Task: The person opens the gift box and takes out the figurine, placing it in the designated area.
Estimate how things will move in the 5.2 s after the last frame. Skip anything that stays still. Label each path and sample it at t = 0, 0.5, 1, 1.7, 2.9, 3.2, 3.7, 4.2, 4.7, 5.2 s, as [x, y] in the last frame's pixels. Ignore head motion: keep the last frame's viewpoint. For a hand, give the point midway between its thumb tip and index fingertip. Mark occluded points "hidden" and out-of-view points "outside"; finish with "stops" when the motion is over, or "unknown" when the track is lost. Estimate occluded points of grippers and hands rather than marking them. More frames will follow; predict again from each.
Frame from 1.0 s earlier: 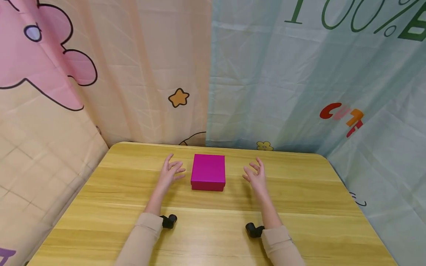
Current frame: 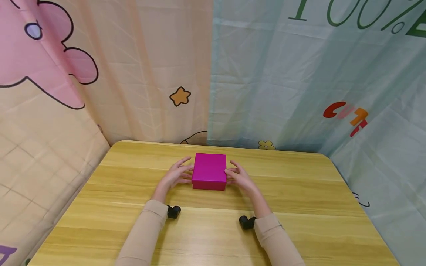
magenta gift box lid: [210, 168] [209, 169] [210, 168] [210, 165] [225, 159] [230, 159] [237, 159] [236, 166] [237, 168] [243, 169]
left hand: [190, 162] [193, 164] [194, 165] [193, 162] [207, 158] [211, 158] [213, 154] [217, 158] [219, 159] [225, 161]
right hand: [226, 166] [224, 167] [223, 167] [224, 164] [241, 160] [247, 158] [257, 156] [252, 159] [254, 161] [259, 163]

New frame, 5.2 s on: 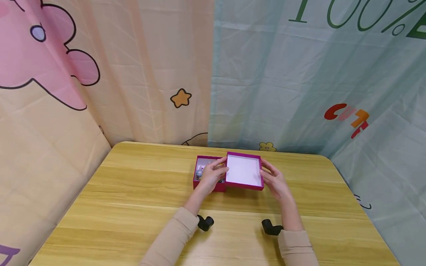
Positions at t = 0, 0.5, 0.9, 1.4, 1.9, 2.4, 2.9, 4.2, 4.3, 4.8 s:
magenta gift box lid: [244, 171] [252, 171] [256, 172] [260, 177] stops
left hand: [226, 163] [235, 164] [240, 165] [243, 170] [242, 173] [241, 173] [241, 173] [245, 162] [241, 159] [215, 152]
right hand: [260, 165] [268, 166] [271, 167] [274, 171] [272, 172] [271, 172] [270, 174] [275, 167] [275, 167] [264, 162]

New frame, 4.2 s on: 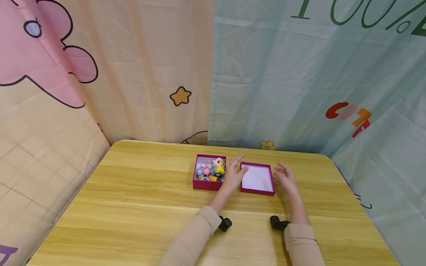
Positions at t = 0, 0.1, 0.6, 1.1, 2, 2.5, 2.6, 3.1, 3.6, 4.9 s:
left hand: [245, 161] [241, 158] [214, 151] [197, 156] [195, 163] stops
right hand: [276, 167] [275, 166] [264, 162] [245, 161] [220, 165] [218, 166] [217, 166] stops

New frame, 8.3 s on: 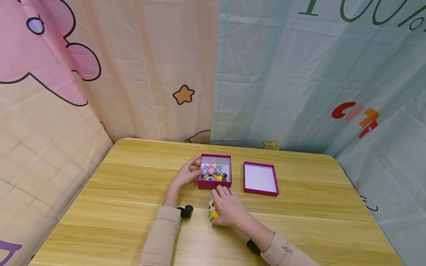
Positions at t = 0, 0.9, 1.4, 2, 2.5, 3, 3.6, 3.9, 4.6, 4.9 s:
small round pink figurine: [211, 171] [211, 171] [211, 171] [211, 171] [211, 171] [212, 170] [212, 170] [212, 169] [214, 166] [218, 164]
right hand: [210, 209] [209, 208] [208, 199] [210, 169] [210, 166] [209, 166] [208, 166] [208, 166] [211, 162] [214, 161]

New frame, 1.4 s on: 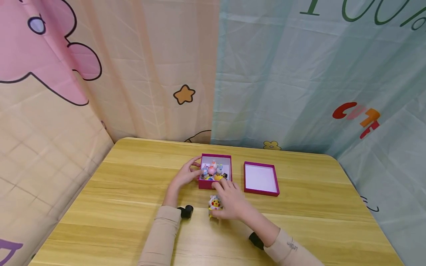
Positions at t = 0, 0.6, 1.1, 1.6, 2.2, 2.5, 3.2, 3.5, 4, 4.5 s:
small round pink figurine: [212, 171] [212, 171] [212, 171] [213, 170] [212, 170] [213, 169] [215, 166] [218, 164] [227, 166] [234, 178]
right hand: [209, 199] [211, 169] [211, 166] [209, 166] [209, 166] [209, 166] [211, 162] [215, 161] [223, 164] [230, 177]

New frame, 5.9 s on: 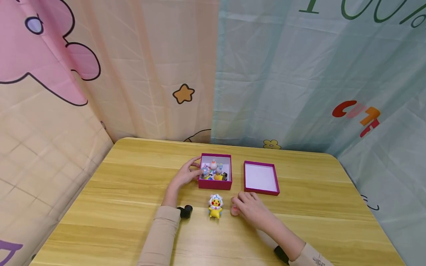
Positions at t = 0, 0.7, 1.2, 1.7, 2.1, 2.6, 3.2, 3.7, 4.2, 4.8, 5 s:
right hand: [231, 208] [232, 210] [232, 210] [231, 198] [227, 175] [218, 166] [212, 164] [212, 167] stops

